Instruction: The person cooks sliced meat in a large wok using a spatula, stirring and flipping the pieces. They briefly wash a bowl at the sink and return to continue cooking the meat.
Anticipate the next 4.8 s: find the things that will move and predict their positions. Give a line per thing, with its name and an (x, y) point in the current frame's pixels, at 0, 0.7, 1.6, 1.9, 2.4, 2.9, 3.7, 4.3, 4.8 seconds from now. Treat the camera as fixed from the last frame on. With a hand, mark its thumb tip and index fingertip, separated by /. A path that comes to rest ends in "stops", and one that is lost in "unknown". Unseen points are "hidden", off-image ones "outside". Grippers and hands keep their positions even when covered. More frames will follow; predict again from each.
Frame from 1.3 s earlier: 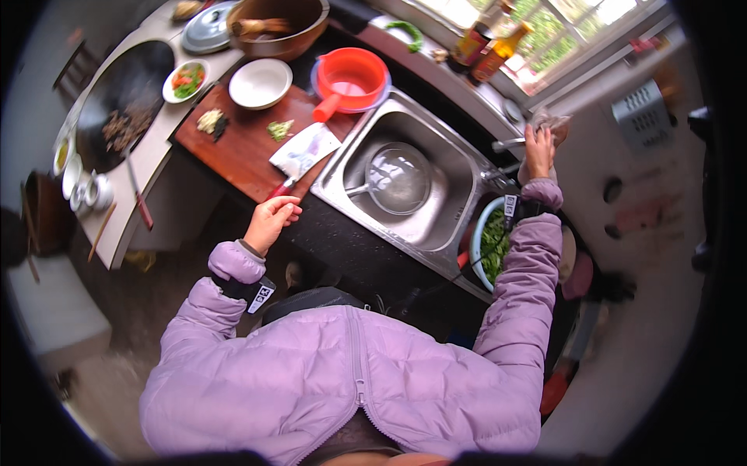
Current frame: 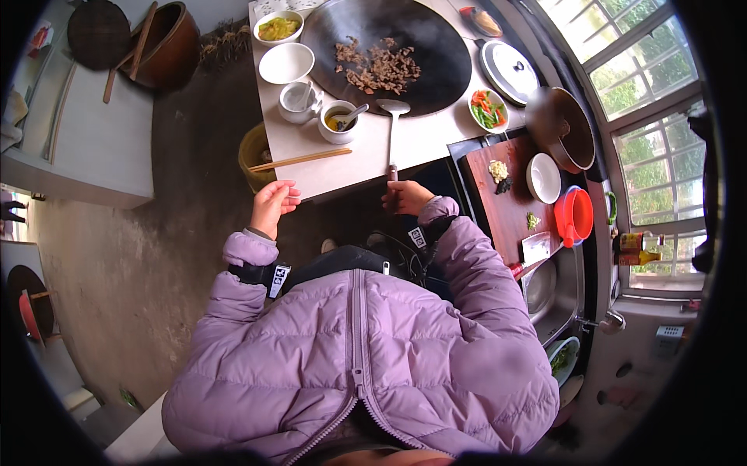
metal spatula with red-brown handle: (393, 146) (421, 71) (425, 64) (391, 43) (361, 45) (398, 60) (397, 62) (405, 52) (428, 61)
sliced meat pieces: (377, 65) (374, 65) (363, 62) (359, 62) (364, 56) (378, 63) stops
left hand: (287, 185)/(295, 184) (289, 127)/(294, 126) (282, 121)/(288, 120) (281, 123)/(288, 123) (285, 124)/(291, 123) (292, 117)/(298, 116) (279, 121)/(285, 120) (289, 117)/(295, 116) (288, 122)/(294, 121)
right hand: (389, 184)/(388, 193) (440, 89)/(439, 90) (444, 59)/(440, 58) (414, 52)/(412, 47) (370, 59)/(376, 62) (421, 73)/(415, 75) (414, 73)/(411, 79) (417, 67)/(418, 70) (439, 56)/(440, 57)

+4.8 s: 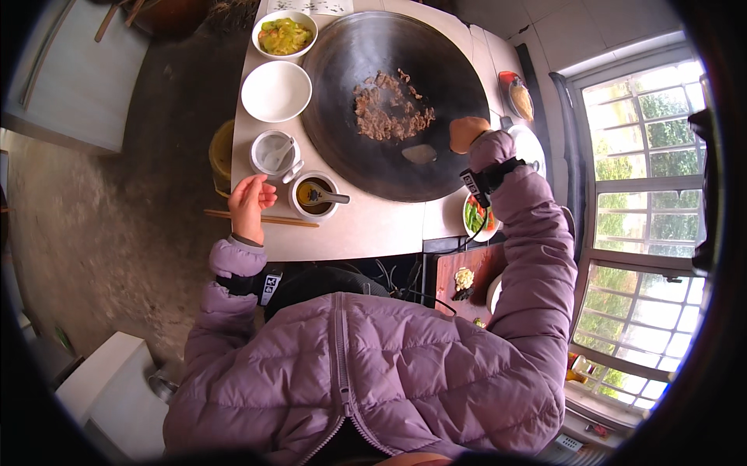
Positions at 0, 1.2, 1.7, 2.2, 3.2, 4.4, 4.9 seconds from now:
metal spatula with red-brown handle: (444, 147) (434, 148) (397, 131) (416, 81) (409, 108) (408, 127) (414, 142)
sliced meat pieces: (391, 107) (376, 107) (387, 92) (389, 96) (384, 106) stops
right hand: (458, 140)/(458, 137) (467, 140)/(461, 135) (430, 132)/(425, 132) (425, 78)/(424, 83) (419, 122)/(415, 124) (421, 138)/(414, 144) (427, 164)/(421, 167)

